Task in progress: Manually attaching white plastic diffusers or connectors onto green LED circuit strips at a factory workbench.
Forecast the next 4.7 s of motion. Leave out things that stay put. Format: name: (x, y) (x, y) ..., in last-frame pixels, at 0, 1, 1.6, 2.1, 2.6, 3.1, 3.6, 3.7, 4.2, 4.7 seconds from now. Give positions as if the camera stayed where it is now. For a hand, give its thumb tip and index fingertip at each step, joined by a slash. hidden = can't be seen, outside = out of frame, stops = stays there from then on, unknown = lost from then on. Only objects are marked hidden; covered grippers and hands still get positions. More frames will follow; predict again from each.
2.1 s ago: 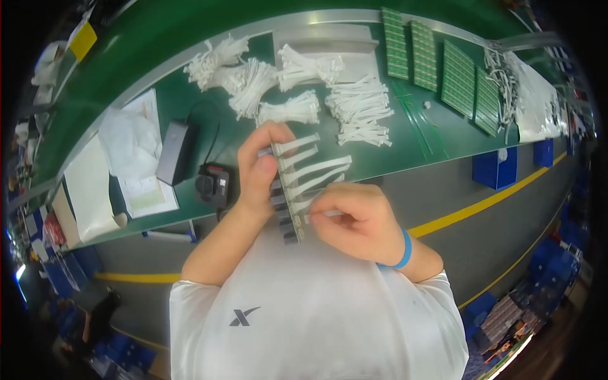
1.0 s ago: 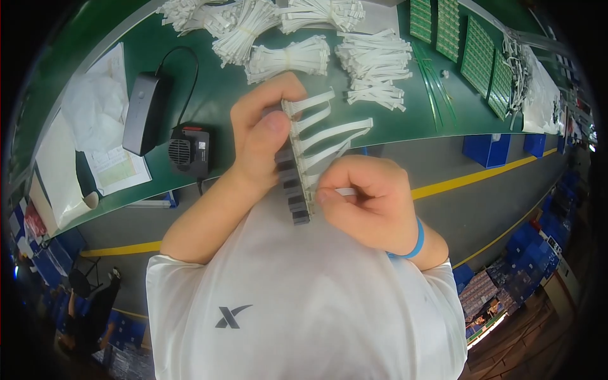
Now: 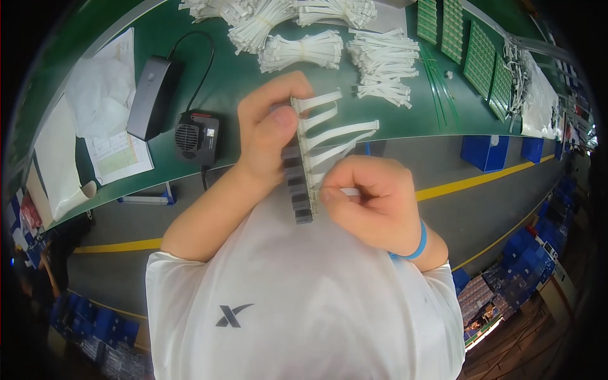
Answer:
green circuit strip with white cables: (303, 161) (315, 151) (247, 148) (265, 158) (275, 160) (276, 157) (288, 166) (291, 170) (305, 172) (312, 169)
green circuit board panel: (306, 165) (319, 156) (274, 145) (286, 151) (289, 154) (288, 152) (301, 159) (303, 163) (312, 170) (315, 172)
white ribbon cable: (352, 186) (356, 182) (317, 166) (329, 174) (336, 179) (334, 177) (339, 186) (337, 190) (334, 190) hidden
white ribbon cable: hidden hidden hidden hidden (383, 57) (384, 102) (342, 207) (338, 213) (353, 214) (363, 211)
left hand: (287, 114)/(308, 107) (305, 102)/(314, 94) (210, 87)/(246, 104) (230, 98)/(264, 115) (235, 101)/(277, 118) (238, 103)/(275, 111) (256, 114)/(283, 114) (262, 116)/(288, 118) (293, 116)/(299, 122) (300, 113)/(308, 116)

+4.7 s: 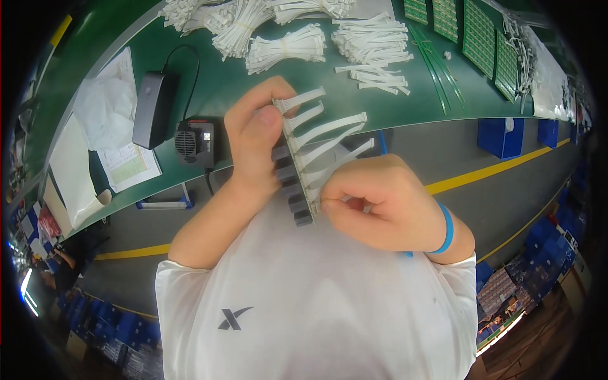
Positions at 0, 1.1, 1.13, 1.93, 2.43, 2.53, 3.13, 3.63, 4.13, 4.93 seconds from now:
green circuit strip with white cables: (295, 163) (300, 152) (298, 151) (305, 155) (266, 112) (255, 108) (292, 109) (297, 109) (288, 104) (275, 101)
green circuit board panel: (299, 166) hidden hidden hidden (433, 65) (445, 64) (399, 120) (383, 114) (373, 113) (393, 109)
white ribbon cable: hidden hidden hidden hidden (328, 139) (321, 141) hidden hidden hidden (307, 133)
white ribbon cable: (352, 203) (347, 193) (346, 192) (346, 199) (318, 165) (323, 169) (306, 164) (305, 163) (307, 149) (298, 147)
left hand: (272, 109)/(292, 111) (281, 93)/(301, 92) (279, 96)/(299, 86) (303, 138)/(300, 76) (274, 133)/(262, 39) (256, 133)/(261, 37) (276, 74)/(289, 65) (287, 68)/(294, 89) (273, 64)/(293, 74) (268, 57)/(292, 71)
right hand: (336, 212)/(341, 211) (330, 203)/(334, 205) (328, 202)/(333, 205) (330, 204)/(332, 209) (378, 184)/(376, 164) (424, 145)/(430, 122) (404, 102)/(387, 96) (394, 91)/(390, 81) (328, 106)/(352, 68) (300, 129)/(300, 94)

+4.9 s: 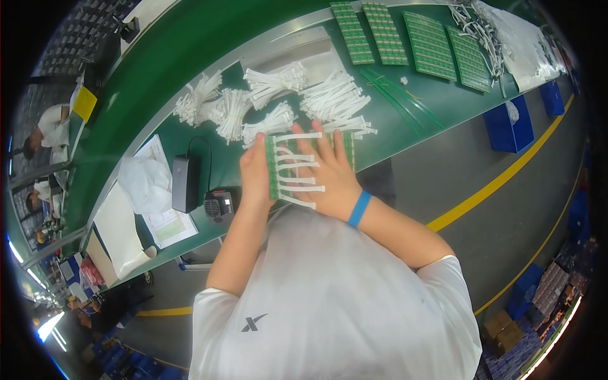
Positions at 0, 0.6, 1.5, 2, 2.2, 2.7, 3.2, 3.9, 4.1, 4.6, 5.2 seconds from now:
green circuit strip with white cables: (273, 168) (271, 170) (284, 171) (279, 168) (266, 173) (288, 175) (292, 167) (297, 166) (298, 167) (301, 167) (304, 165)
white ribbon cable: (302, 188) (301, 189) (316, 186) (310, 185) (299, 191) hidden hidden hidden hidden hidden hidden
white ribbon cable: (297, 200) (299, 202) (316, 199) (311, 194) (299, 201) hidden hidden hidden hidden hidden hidden
left hand: (259, 135)/(280, 142) (258, 138)/(278, 146) (264, 141)/(285, 148) (264, 138)/(280, 150) (248, 142)/(271, 145) (267, 141)/(289, 154) (271, 124)/(293, 146) (288, 119)/(303, 135) (288, 124)/(306, 139) (282, 118)/(299, 147) (300, 127)/(304, 137)
right hand: (294, 186)/(287, 159) (290, 188)/(280, 154) (298, 182)/(288, 149) (299, 176)/(286, 146) (298, 178)/(288, 153) (292, 139)/(290, 151) (294, 129)/(295, 132) (302, 121)/(304, 122) (304, 123)/(305, 122) (307, 126)/(304, 128) (317, 120)/(315, 128)

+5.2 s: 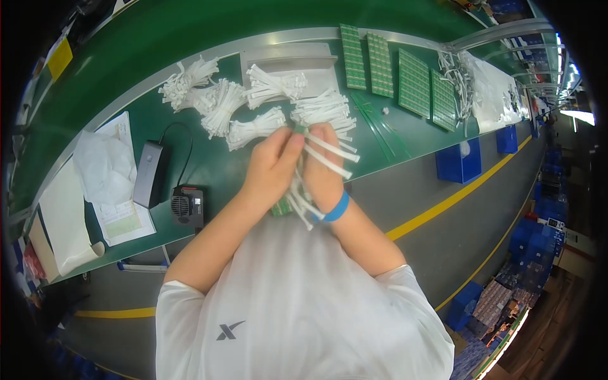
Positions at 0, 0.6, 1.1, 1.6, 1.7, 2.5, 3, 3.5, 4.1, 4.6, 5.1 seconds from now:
green circuit strip with white cables: (291, 173) (256, 174) (239, 202) (239, 198) (241, 197) (275, 195) (258, 196) (306, 205) (302, 217) (303, 221) (305, 224)
white ribbon cable: hidden hidden hidden hidden hidden (324, 168) (327, 172) (339, 181) hidden hidden hidden
left hand: (297, 135)/(294, 145) (229, 139)/(264, 154) (215, 168)/(251, 175) (219, 164)/(253, 172) (218, 165)/(254, 178) (254, 191)/(275, 163) (228, 197)/(264, 165) (297, 208)/(302, 179) (300, 224)/(296, 186) (290, 223)/(311, 177) (292, 227)/(311, 181)
right hand: (314, 131)/(308, 139) (320, 134)/(306, 135) (300, 144)/(305, 143) (302, 143)/(304, 140) (299, 138)/(299, 131) (313, 172)/(311, 162) (330, 178)/(318, 169) (341, 190)/(339, 187) (327, 206)/(333, 204) (326, 210)/(335, 209) (326, 211)/(335, 212)

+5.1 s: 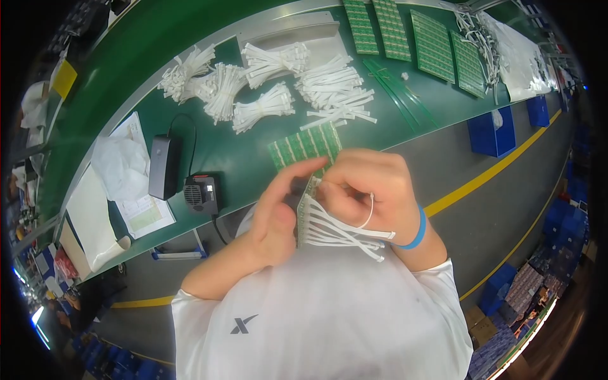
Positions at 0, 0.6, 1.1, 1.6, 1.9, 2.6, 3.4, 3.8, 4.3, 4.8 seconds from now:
green circuit strip with white cables: (307, 207) (308, 211) (312, 215) (314, 216) (316, 212) (314, 200) (314, 201) (309, 184) (302, 188) (320, 195)
white ribbon cable: hidden hidden hidden hidden hidden (335, 179) (328, 187) (339, 175) (335, 188) (361, 192)
left hand: (284, 213)/(318, 158) (285, 221)/(318, 167) (292, 224)/(322, 171) (299, 232)/(323, 164) (310, 238)/(325, 168) (332, 248)/(308, 159) (326, 239)/(317, 173) (312, 207)/(312, 154) (280, 154)/(299, 163) (309, 158)/(311, 174)
right hand: (332, 191)/(341, 192) (331, 195)/(338, 195) (333, 197)/(341, 198) (334, 198)/(340, 199) (333, 201)/(335, 200) (334, 184)/(336, 178) (336, 190)/(334, 186) (331, 180)/(336, 168) (366, 167)/(324, 152) (321, 168)/(322, 167)

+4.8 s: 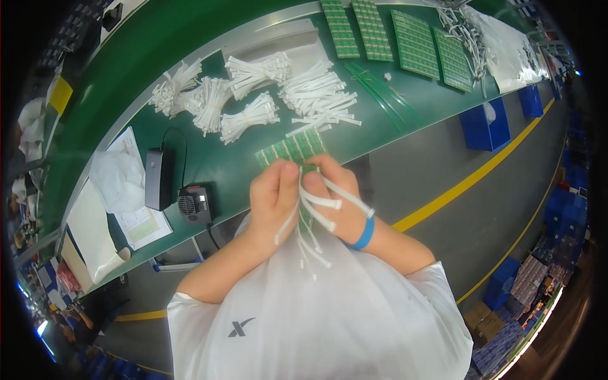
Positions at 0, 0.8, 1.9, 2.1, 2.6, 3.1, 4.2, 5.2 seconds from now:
green circuit strip with white cables: (305, 199) (301, 169) (334, 180) (345, 190) (346, 181) (337, 184) (298, 247) (299, 232)
white ribbon cable: (346, 194) (357, 152) hidden hidden hidden hidden hidden hidden
left hand: (292, 164)/(296, 180) (288, 125)/(305, 144) (324, 181)/(311, 176) (336, 200)/(319, 186) (340, 177)/(322, 170) (340, 217)/(322, 185) (293, 230)/(294, 230) (304, 202)/(292, 222)
right hand: (304, 173)/(306, 173) (313, 132)/(307, 143) (331, 190)/(325, 157) (338, 207)/(331, 169) (328, 196)/(334, 156) (339, 203)/(322, 149) (322, 256)/(306, 232) (315, 241)/(311, 218)

